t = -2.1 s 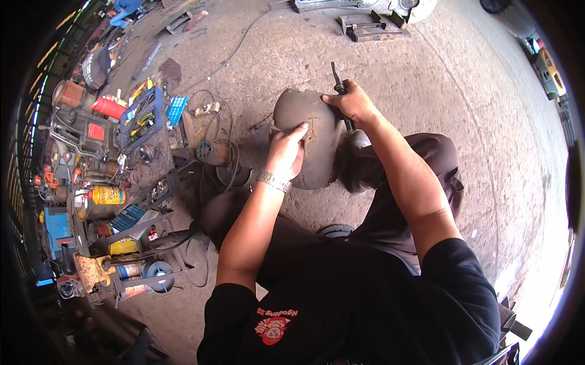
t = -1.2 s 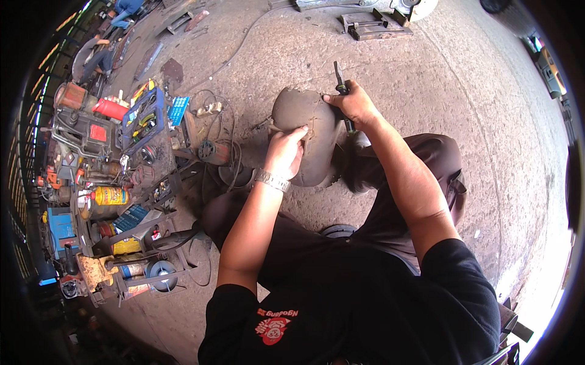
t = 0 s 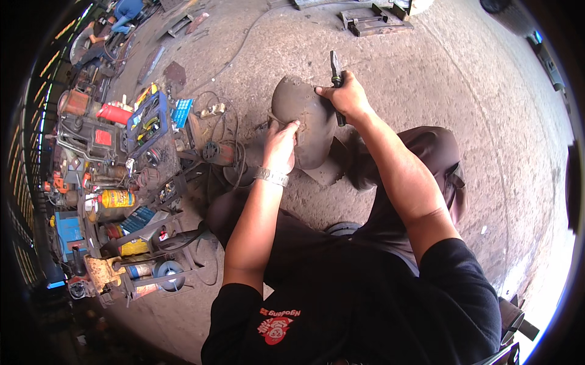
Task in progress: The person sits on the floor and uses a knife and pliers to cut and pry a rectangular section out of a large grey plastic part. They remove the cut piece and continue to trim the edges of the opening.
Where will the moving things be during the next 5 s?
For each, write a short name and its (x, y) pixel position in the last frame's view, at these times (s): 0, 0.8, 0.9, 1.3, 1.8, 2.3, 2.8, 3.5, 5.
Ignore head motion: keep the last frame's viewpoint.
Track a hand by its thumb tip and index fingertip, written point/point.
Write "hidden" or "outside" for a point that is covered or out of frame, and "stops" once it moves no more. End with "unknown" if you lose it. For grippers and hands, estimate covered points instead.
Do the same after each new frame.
grey plastic welding mask shell: (305, 116) (306, 116) (307, 116) (304, 113) (299, 109) (272, 88) (259, 76) (254, 78) (250, 71)
pliers with black and green handles: (337, 83) (337, 84) (338, 83) (338, 83) (336, 84) (337, 136) (318, 140) (314, 130) (305, 128)
left hand: (297, 122)/(292, 117) (296, 125)/(297, 126) (296, 124)/(298, 125) (296, 123)/(304, 121) (290, 119)/(296, 119) (275, 109)/(276, 106) (266, 107)/(266, 97) (269, 109)/(268, 96) (263, 106)/(258, 90)
right hand: (319, 91)/(342, 77) (317, 92)/(341, 79) (317, 91)/(341, 79) (318, 91)/(341, 79) (319, 88)/(335, 80) (328, 145)/(321, 127) (316, 159)/(296, 135) (311, 142)/(312, 122) (310, 142)/(307, 115)

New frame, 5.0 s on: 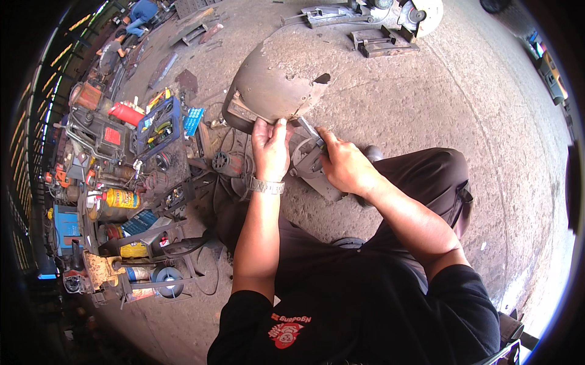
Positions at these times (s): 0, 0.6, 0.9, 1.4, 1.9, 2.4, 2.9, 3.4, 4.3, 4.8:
grey plastic welding mask shell: (272, 85) (273, 80) (266, 94) (250, 102) (243, 105) (259, 92) (268, 103) (254, 101) (252, 97) (246, 99)
pliers with black and green handles: (321, 143) (317, 163) (318, 153) (317, 128) (315, 126) (320, 157) (316, 153) (320, 129) (326, 144) (317, 162)
left hand: (282, 120)/(279, 104) (278, 121)/(278, 113) (280, 121)/(279, 112) (275, 124)/(271, 112) (277, 119)/(272, 121) (279, 119)/(278, 109) (273, 118)/(274, 116) (280, 115)/(276, 110) (278, 115)/(271, 108) (269, 115)/(262, 107)
right hand: (325, 156)/(323, 131) (320, 150)/(298, 158) (314, 163)/(313, 145) (333, 141)/(324, 110) (331, 137)/(324, 112) (314, 144)/(294, 151) (306, 147)/(296, 149) (337, 145)/(328, 114) (314, 149)/(311, 146) (310, 150)/(293, 157)

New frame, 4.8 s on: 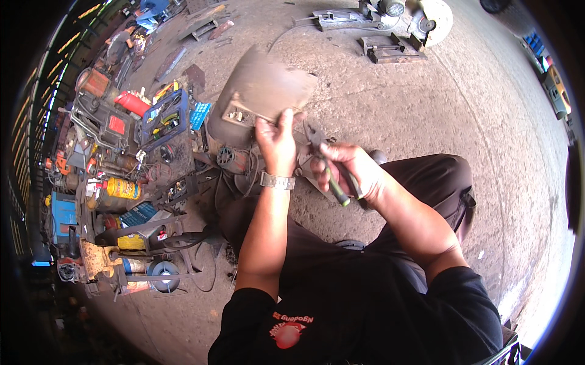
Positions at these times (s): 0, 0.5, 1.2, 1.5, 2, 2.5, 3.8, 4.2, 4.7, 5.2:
grey plastic welding mask shell: (261, 93) (269, 89) (272, 89) (265, 85) (263, 104) (257, 107) (268, 90) (270, 87) (275, 85) (269, 91)
pliers with black and green handles: (329, 160) (330, 140) (335, 129) (344, 145) (345, 162) (334, 133) (331, 148) (334, 143) (338, 148) (329, 144)
right hand: (322, 147)/(305, 153) (325, 148)/(315, 143) (342, 142)/(337, 132) (332, 146)/(329, 150) (334, 166)/(331, 159) (350, 144)/(343, 129) (328, 158)/(317, 152) (338, 156)/(325, 149) (334, 157)/(334, 158) (331, 159)/(337, 151)

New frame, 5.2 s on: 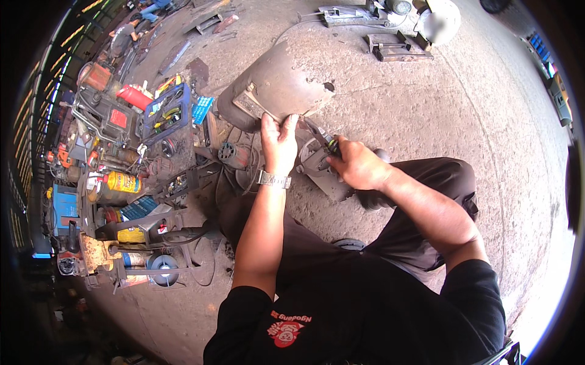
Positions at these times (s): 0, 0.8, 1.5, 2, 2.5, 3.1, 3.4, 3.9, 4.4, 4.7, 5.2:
grey plastic welding mask shell: (271, 89) (284, 77) (266, 98) (257, 105) (255, 106) (256, 98) (266, 99) (258, 101) (258, 96) (269, 91) (266, 105)
pliers with black and green handles: (330, 144) (325, 159) (333, 132) (332, 127) (331, 124) (333, 145) (327, 159) (332, 129) (327, 133) (330, 156) (333, 140)
right hand: (331, 159)/(338, 151) (331, 151)/(303, 161) (347, 144)/(342, 127) (348, 138)/(338, 119) (348, 139)/(338, 112) (324, 152)/(318, 149) (318, 156)/(310, 156) (340, 141)/(337, 121) (331, 147)/(331, 130) (322, 149)/(309, 156) (336, 154)/(339, 136)

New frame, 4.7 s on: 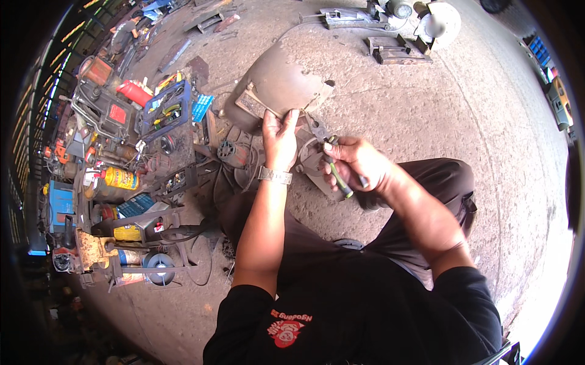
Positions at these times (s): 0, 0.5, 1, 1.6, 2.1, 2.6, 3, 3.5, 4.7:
grey plastic welding mask shell: (274, 88) (270, 102) (268, 105) (274, 105) (281, 105) (302, 113) (309, 117) (315, 124) (318, 128)
pliers with black and green handles: (334, 153) (335, 139) (332, 126) (333, 133) (337, 158) (355, 104) (357, 98) (362, 99) (362, 99)
left hand: (291, 108)/(288, 99) (295, 110)/(290, 111) (297, 110)/(293, 108) (299, 113)/(296, 108) (286, 110)/(284, 110) (294, 115)/(299, 113) (296, 119)/(299, 119) (301, 120)/(305, 125) (306, 127)/(311, 129)
right hand: (326, 145)/(313, 153) (338, 152)/(342, 135) (349, 138)/(341, 112) (340, 144)/(341, 135) (329, 151)/(318, 153) (344, 104)/(349, 101) (340, 103)/(346, 92) (344, 105)/(351, 98) (345, 105)/(353, 96)

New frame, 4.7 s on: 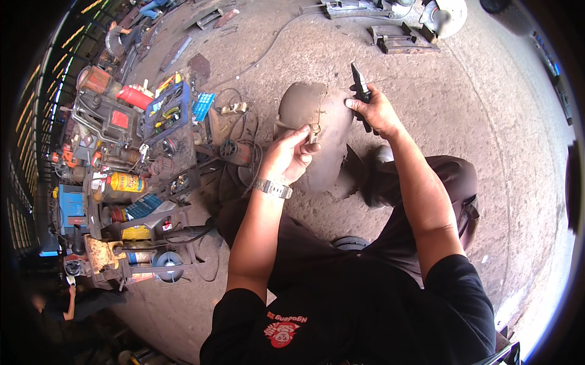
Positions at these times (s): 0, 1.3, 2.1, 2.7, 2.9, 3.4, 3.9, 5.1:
grey plastic welding mask shell: (315, 128) (265, 92) (250, 91) (253, 95) (257, 96) (269, 90) (272, 90) (279, 111)
pliers with black and green handles: (363, 95) (337, 132) (332, 156) (321, 164) (319, 164) (348, 132) (345, 133) (337, 127)
left hand: (302, 129)/(307, 130) (290, 113)/(287, 101) (291, 115)/(279, 104) (285, 112)/(279, 103) (290, 120)/(285, 110) (302, 115)/(296, 105) (300, 115)/(295, 105) (295, 113)/(296, 110)
right hand: (344, 103)/(354, 91) (338, 148)/(343, 132) (320, 147)/(314, 155) (322, 140)/(299, 153) (321, 138)/(294, 152) (351, 144)/(356, 129) (347, 146)/(357, 135) (349, 143)/(346, 115)

